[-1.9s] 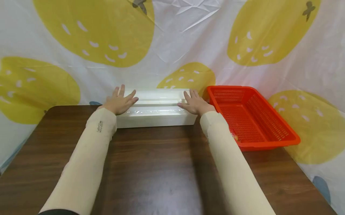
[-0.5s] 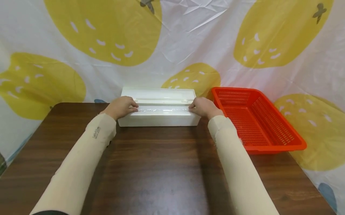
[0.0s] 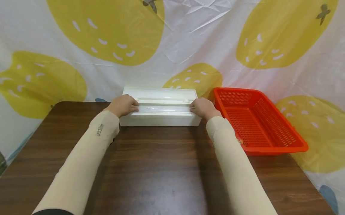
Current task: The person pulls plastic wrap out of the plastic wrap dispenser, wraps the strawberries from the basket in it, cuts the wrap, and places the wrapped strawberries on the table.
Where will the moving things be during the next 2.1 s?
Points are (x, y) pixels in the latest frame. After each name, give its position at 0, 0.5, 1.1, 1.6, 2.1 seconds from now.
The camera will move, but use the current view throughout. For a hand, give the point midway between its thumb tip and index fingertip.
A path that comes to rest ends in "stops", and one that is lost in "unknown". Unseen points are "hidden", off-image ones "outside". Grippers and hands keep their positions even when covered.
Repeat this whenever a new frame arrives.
clear plastic wrap sheet: (164, 108) (164, 108) (164, 107) (164, 104) (163, 99)
left hand: (139, 108) (138, 108) (138, 106) (138, 99) (133, 88)
right hand: (186, 108) (186, 108) (187, 107) (187, 102) (189, 92)

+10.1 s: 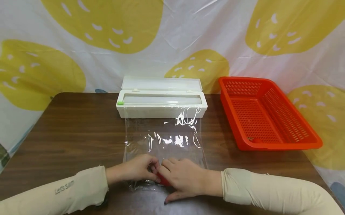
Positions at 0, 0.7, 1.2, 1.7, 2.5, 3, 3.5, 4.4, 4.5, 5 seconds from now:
clear plastic wrap sheet: (165, 146) (165, 147) (165, 145) (165, 143) (165, 140) (164, 137) (164, 137) (164, 133) stops
red and yellow strawberry: (164, 178) (163, 180) (166, 174) (165, 171) (169, 169) (163, 169) (165, 166) (166, 158) stops
left hand: (157, 173) (158, 174) (163, 171) (164, 169) (167, 160) (165, 159) (163, 157) (163, 155) stops
right hand: (160, 178) (160, 172) (163, 170) (165, 165) (168, 160) (164, 160) (165, 161) (167, 156) (166, 155) (168, 152)

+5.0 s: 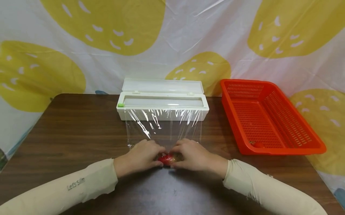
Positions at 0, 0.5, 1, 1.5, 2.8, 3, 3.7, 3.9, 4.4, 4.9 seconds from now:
clear plastic wrap sheet: (164, 135) (165, 136) (165, 136) (165, 135) (163, 136) (162, 136) (165, 130) stops
red and yellow strawberry: (167, 159) (168, 159) (169, 159) (169, 158) (167, 159) (167, 158) (169, 155) (168, 154) (170, 152) (168, 148)
left hand: (162, 157) (164, 157) (165, 156) (165, 156) (134, 156) (135, 147) (167, 151) (168, 150) (167, 144) (165, 145)
right hand: (169, 155) (189, 157) (194, 152) (173, 151) (169, 155) (169, 154) (169, 152) (169, 150) (168, 150) (168, 147)

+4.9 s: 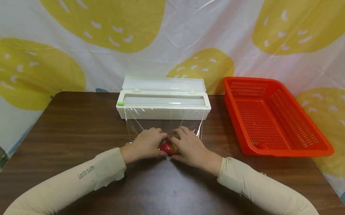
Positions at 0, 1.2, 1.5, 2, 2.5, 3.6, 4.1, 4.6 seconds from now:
red and yellow strawberry: (168, 148) (167, 136) (167, 134) (167, 130) (169, 128) (168, 125) (168, 128) (165, 130)
left hand: (166, 145) (164, 134) (163, 131) (159, 127) (166, 128) (133, 135) (132, 137) (126, 138)
right hand: (168, 147) (167, 132) (168, 130) (170, 125) (169, 123) (190, 120) (194, 121) (193, 126)

